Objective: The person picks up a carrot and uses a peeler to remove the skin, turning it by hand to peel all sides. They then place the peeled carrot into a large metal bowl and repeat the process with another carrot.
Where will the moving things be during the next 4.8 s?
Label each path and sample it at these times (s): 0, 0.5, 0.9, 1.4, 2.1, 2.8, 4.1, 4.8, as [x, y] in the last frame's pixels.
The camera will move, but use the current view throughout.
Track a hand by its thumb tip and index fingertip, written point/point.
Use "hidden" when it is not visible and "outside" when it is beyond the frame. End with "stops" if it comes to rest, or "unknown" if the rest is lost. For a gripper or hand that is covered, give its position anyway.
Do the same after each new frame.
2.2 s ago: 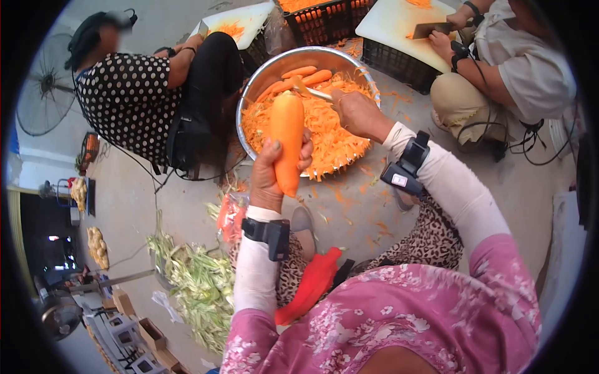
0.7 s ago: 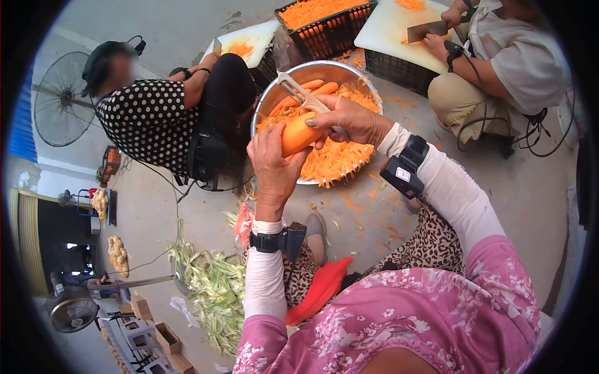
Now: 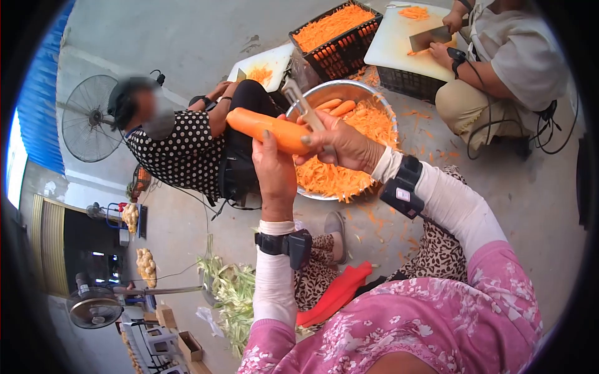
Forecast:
large orange carrot: [271, 131] [281, 155] [270, 164] [277, 165] [289, 164] [284, 162] [287, 163] [289, 163]
vegetable peeler: [306, 109] [283, 145] [271, 169] [293, 123] [296, 128] [285, 156] [294, 141] [298, 130]
left hand: [267, 131]/[273, 118] [262, 149]/[281, 135] [248, 162]/[266, 154] [258, 160]/[278, 151] [272, 156]/[290, 151] [265, 156]/[284, 150] [269, 155]/[288, 148] [272, 155]/[289, 150]
right hand: [307, 136]/[298, 125] [301, 150]/[295, 150] [286, 168]/[286, 165] [304, 130]/[305, 128] [311, 134]/[314, 129] [303, 159]/[299, 153] [308, 146]/[306, 142] [313, 133]/[309, 127]

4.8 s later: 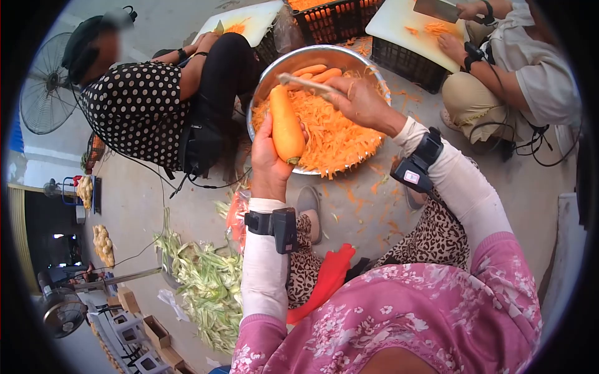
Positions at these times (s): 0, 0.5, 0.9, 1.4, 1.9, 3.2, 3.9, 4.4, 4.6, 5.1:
vegetable peeler: [309, 84] [324, 74] [298, 125] [316, 71] [305, 87] [300, 122] [300, 124] [321, 77] [300, 121] [317, 80]
left hand: [264, 113]/[287, 109] [274, 111]/[302, 109] [261, 114]/[284, 108] [272, 113]/[295, 109] [274, 110]/[297, 105] [266, 114]/[293, 109] [265, 113]/[292, 108] [270, 112]/[297, 109] [266, 112]/[294, 108] [274, 114]/[300, 110]
right hand: [330, 92]/[323, 84] [339, 82]/[337, 75] [322, 124]/[319, 119] [333, 81]/[328, 74] [322, 96]/[321, 89] [323, 128]/[317, 121] [326, 129]/[319, 122] [338, 87]/[332, 80] [325, 130]/[318, 120] [335, 95]/[334, 88]

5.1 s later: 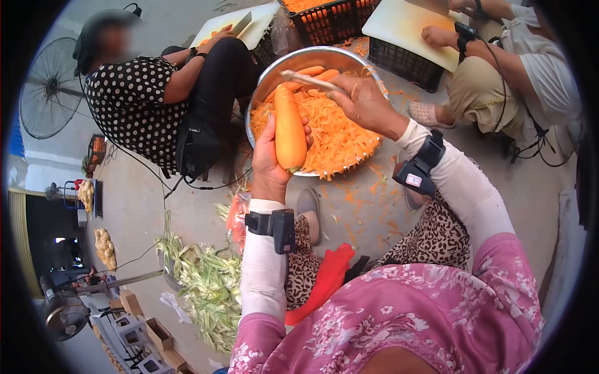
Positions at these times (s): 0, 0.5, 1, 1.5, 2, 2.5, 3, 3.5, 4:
vegetable peeler: [311, 80] [326, 79] [302, 87] [297, 121] [307, 85] [324, 78] [308, 85] [294, 121] [307, 95]
right hand: [330, 94]/[328, 88] [342, 88]/[342, 83] [324, 97]/[322, 91] [323, 124]/[318, 115] [329, 100]/[322, 87] [342, 90]/[338, 80] [334, 94]/[326, 86] [322, 126]/[312, 117] [331, 109]/[323, 99]

